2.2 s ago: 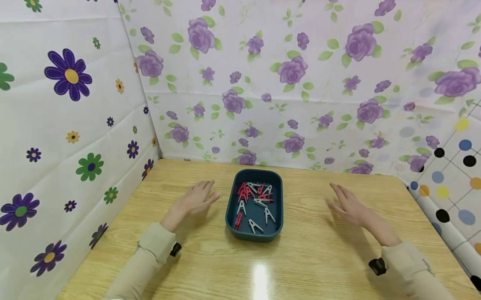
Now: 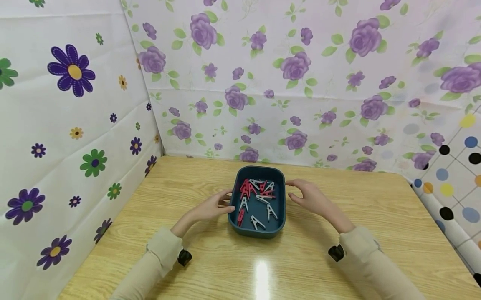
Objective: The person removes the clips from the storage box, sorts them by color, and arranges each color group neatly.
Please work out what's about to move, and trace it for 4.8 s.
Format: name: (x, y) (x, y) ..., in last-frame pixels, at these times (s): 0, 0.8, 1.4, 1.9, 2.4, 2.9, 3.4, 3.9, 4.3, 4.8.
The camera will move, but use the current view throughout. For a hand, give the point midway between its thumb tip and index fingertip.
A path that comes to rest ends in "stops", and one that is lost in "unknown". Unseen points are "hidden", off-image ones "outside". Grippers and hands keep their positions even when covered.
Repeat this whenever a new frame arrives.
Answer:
red clothespin: (267, 193) (267, 193) (267, 193) (267, 193) (265, 193) (265, 193) (262, 184) (267, 180) (273, 175) (283, 173)
right hand: (282, 188) (272, 191) (264, 190) (267, 191) (267, 191) (266, 190) (261, 186) (266, 182) (271, 178) (279, 177)

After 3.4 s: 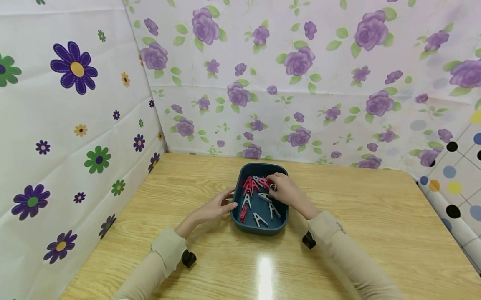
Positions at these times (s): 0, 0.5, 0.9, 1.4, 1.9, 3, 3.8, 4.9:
red clothespin: (265, 182) (269, 177) (276, 173) (286, 171) (294, 172) (303, 183) (306, 187) hidden
right hand: (264, 183) (269, 179) (274, 175) (282, 174) (291, 175) (300, 189) (300, 192) (291, 177)

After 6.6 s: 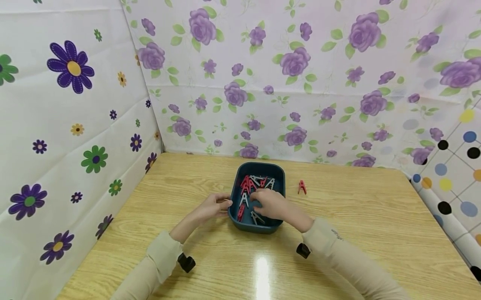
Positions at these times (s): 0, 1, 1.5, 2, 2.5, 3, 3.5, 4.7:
red clothespin: (241, 212) (245, 213) (246, 212) (246, 210) (251, 201) (255, 193) (262, 187) (282, 178)
right hand: (248, 205) (242, 214) (243, 216) (247, 212) (250, 204) (253, 196) (258, 191) (278, 181)

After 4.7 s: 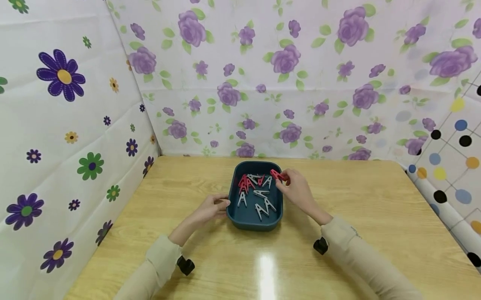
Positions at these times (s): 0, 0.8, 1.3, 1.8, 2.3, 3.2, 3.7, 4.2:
red clothespin: (278, 176) (295, 178) (302, 180) (306, 182) (308, 182) (307, 183) hidden hidden
right hand: (274, 179) (292, 179) (297, 182) (302, 186) (304, 187) (307, 186) (302, 179) (296, 174)

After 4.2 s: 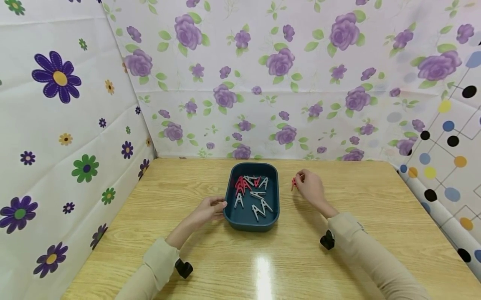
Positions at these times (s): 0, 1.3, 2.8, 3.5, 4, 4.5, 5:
right hand: (292, 175) (270, 173) (254, 176) (252, 177) (258, 184) stops

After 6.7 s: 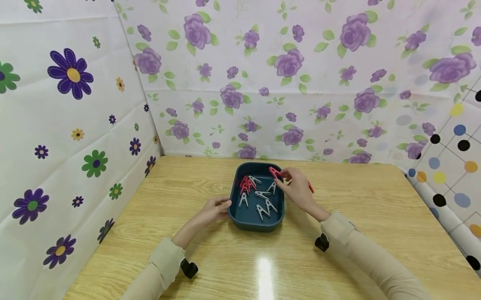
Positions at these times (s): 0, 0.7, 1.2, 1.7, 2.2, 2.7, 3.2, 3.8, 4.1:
red clothespin: (276, 172) (287, 172) (294, 174) (299, 175) (305, 175) (309, 175) (315, 174) (320, 179) (319, 182)
right hand: (273, 177) (283, 177) (289, 178) (294, 179) (299, 180) (303, 178) (308, 178) (313, 182) (313, 184)

